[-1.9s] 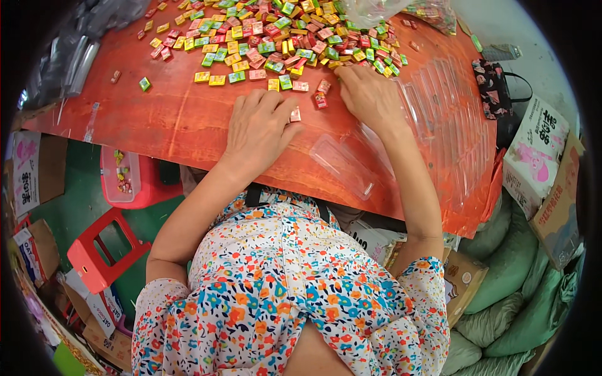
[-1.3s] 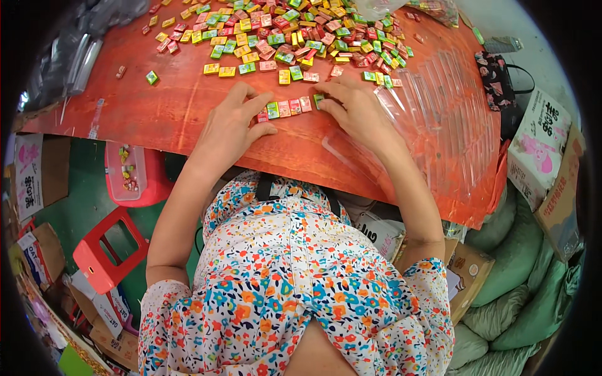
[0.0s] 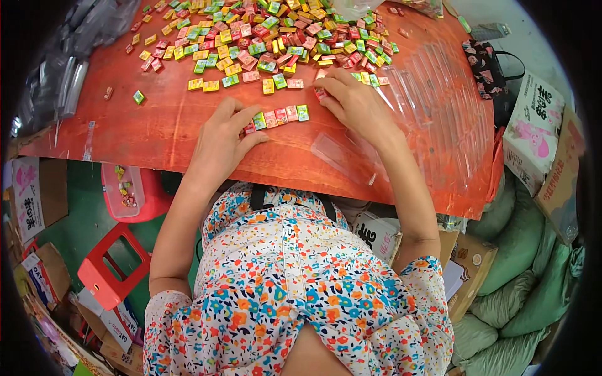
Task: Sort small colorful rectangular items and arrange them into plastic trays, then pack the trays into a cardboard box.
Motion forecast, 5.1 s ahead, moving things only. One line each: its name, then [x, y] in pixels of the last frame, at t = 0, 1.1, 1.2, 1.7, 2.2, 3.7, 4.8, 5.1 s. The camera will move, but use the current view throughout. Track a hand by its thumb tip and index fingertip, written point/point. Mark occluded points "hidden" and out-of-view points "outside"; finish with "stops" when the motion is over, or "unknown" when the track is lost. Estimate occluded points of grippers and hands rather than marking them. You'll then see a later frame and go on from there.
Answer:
first row of colorful candies: [277, 118] [279, 119] [286, 117] [353, 164] [351, 162] [342, 164] stops
left hand: [261, 137]/[257, 109] [266, 134]/[260, 110] [269, 128]/[265, 108] [329, 159]/[333, 145] [310, 186]/[328, 146] [246, 84]/[248, 71] [264, 110]/[260, 97] [246, 112]/[242, 93]
right hand: [322, 101]/[316, 84] [304, 120]/[293, 97] [305, 117]/[297, 97] [353, 176]/[360, 157] [343, 192]/[360, 165] [298, 87]/[301, 73] [283, 102]/[284, 81] [277, 85]/[284, 66]

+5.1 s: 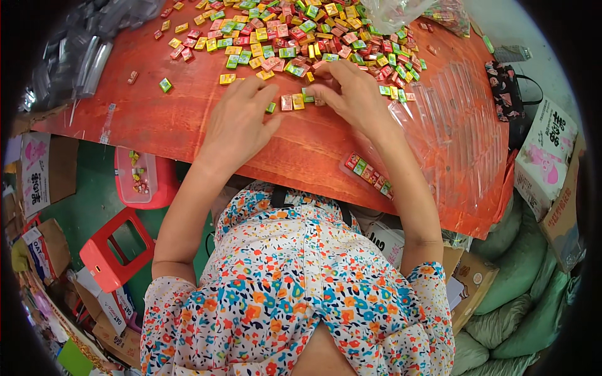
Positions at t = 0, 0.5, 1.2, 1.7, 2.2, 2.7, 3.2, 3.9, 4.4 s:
left hand: [276, 112]/[274, 93] [278, 105]/[267, 93] [302, 119]/[292, 86] [307, 110]/[303, 90] [298, 116]/[294, 97] [275, 122]/[268, 91] [279, 132]/[269, 96] [273, 129]/[256, 99] [275, 129]/[256, 115]
right hand: [309, 89]/[317, 71] [340, 86]/[336, 79] [329, 72]/[329, 57] [334, 83]/[331, 79] [319, 84]/[320, 77] [322, 73]/[327, 65] [323, 54]/[319, 41] [349, 90]/[339, 75] [350, 90]/[340, 74]

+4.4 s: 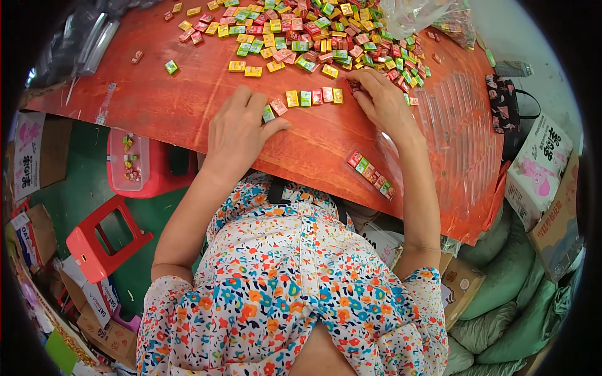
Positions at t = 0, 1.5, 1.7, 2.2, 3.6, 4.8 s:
second row of colorful candies: [304, 99] [303, 99] [305, 100] [301, 101] [388, 165] [388, 165]
left hand: [280, 122]/[262, 106] [289, 114]/[283, 92] [284, 116]/[283, 85] [281, 117]/[282, 89] [360, 175]/[388, 143] [352, 110]/[368, 80]
right hand: [357, 90]/[348, 73] [325, 108]/[323, 86] [331, 110]/[328, 84] [326, 112]/[321, 83] [385, 181]/[406, 164] [398, 83]/[407, 92]

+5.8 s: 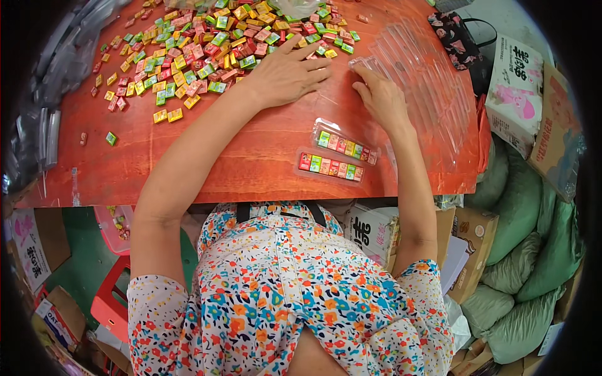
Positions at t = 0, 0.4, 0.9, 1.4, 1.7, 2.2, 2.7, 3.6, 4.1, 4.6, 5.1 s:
left hand: [318, 86]/[326, 71] [259, 107]/[269, 89] [227, 127]/[200, 82] [225, 168]/[203, 141] [241, 172]/[231, 158] [264, 150]/[260, 126] [262, 155]/[246, 139] [268, 148]/[255, 136] [254, 116]/[250, 111] [236, 156]/[224, 148] [226, 123]/[222, 119]
right hand: [356, 83]/[355, 68] [340, 109]/[336, 92] [248, 99]/[241, 73] [284, 111]/[276, 94] [282, 106]/[274, 89] [284, 121]/[283, 111] [290, 102]/[287, 89] [292, 116]/[285, 95] [269, 91]/[261, 75] [273, 117]/[260, 99] [257, 101]/[243, 90]

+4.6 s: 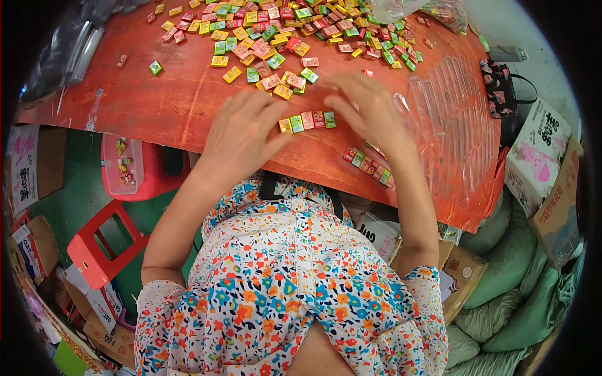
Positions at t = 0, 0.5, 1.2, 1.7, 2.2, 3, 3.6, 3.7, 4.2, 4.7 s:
third row of colorful candies: [307, 121] [307, 121] [314, 120] [295, 125] [312, 119] [308, 118] [308, 118] [307, 119] [311, 118] [325, 120]
clear plastic tray: hidden hidden hidden hidden hidden [412, 118] [393, 122] stops
left hand: [283, 127]/[275, 115] [281, 92]/[279, 87] [274, 114]/[280, 98] [245, 133]/[253, 114] [286, 146]/[276, 114] [282, 138]/[273, 111] [279, 138]/[270, 110] [279, 138]/[269, 110] [290, 139]/[281, 107] [305, 129]/[307, 109]
right hand: [329, 102]/[323, 82] [316, 83]/[307, 68] [358, 103]/[359, 86] [304, 122]/[295, 100] [339, 125]/[333, 93] [400, 122]/[397, 110] [400, 124]/[403, 120] [398, 124]/[402, 118] [345, 124]/[344, 97] [339, 133]/[340, 113]

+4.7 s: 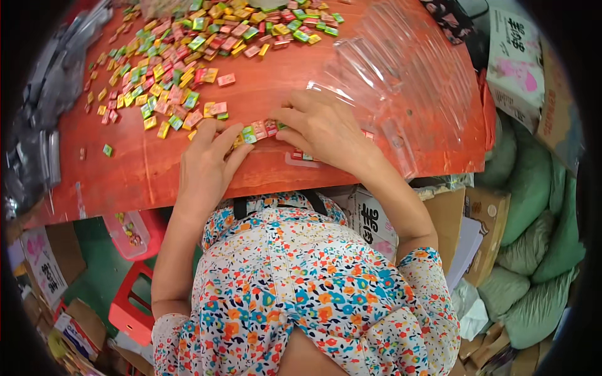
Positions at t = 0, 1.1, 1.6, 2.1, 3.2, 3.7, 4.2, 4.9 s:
third row of colorful candies: [259, 131] [329, 103] [319, 116] [318, 117] hidden hidden hidden hidden
fourth row of colorful candies: hidden hidden hidden hidden [224, 114] [220, 127] [232, 120] [230, 123]
clear plastic tray: [335, 98] [328, 104] [321, 117] [320, 117] hidden hidden hidden hidden
left hand: [247, 146]/[240, 127] [323, 155]/[321, 93] [329, 172]/[324, 111] [299, 156]/[292, 117] [218, 129]/[206, 121] [214, 145]/[202, 134] [218, 121]/[214, 106] [202, 138]/[189, 133]
right hand: [282, 134]/[274, 115] [327, 149]/[339, 102] [324, 160]/[334, 110] [328, 101]/[328, 75] [216, 78]/[209, 62] [240, 112]/[227, 91] [250, 99]/[237, 81] [268, 104]/[259, 86]

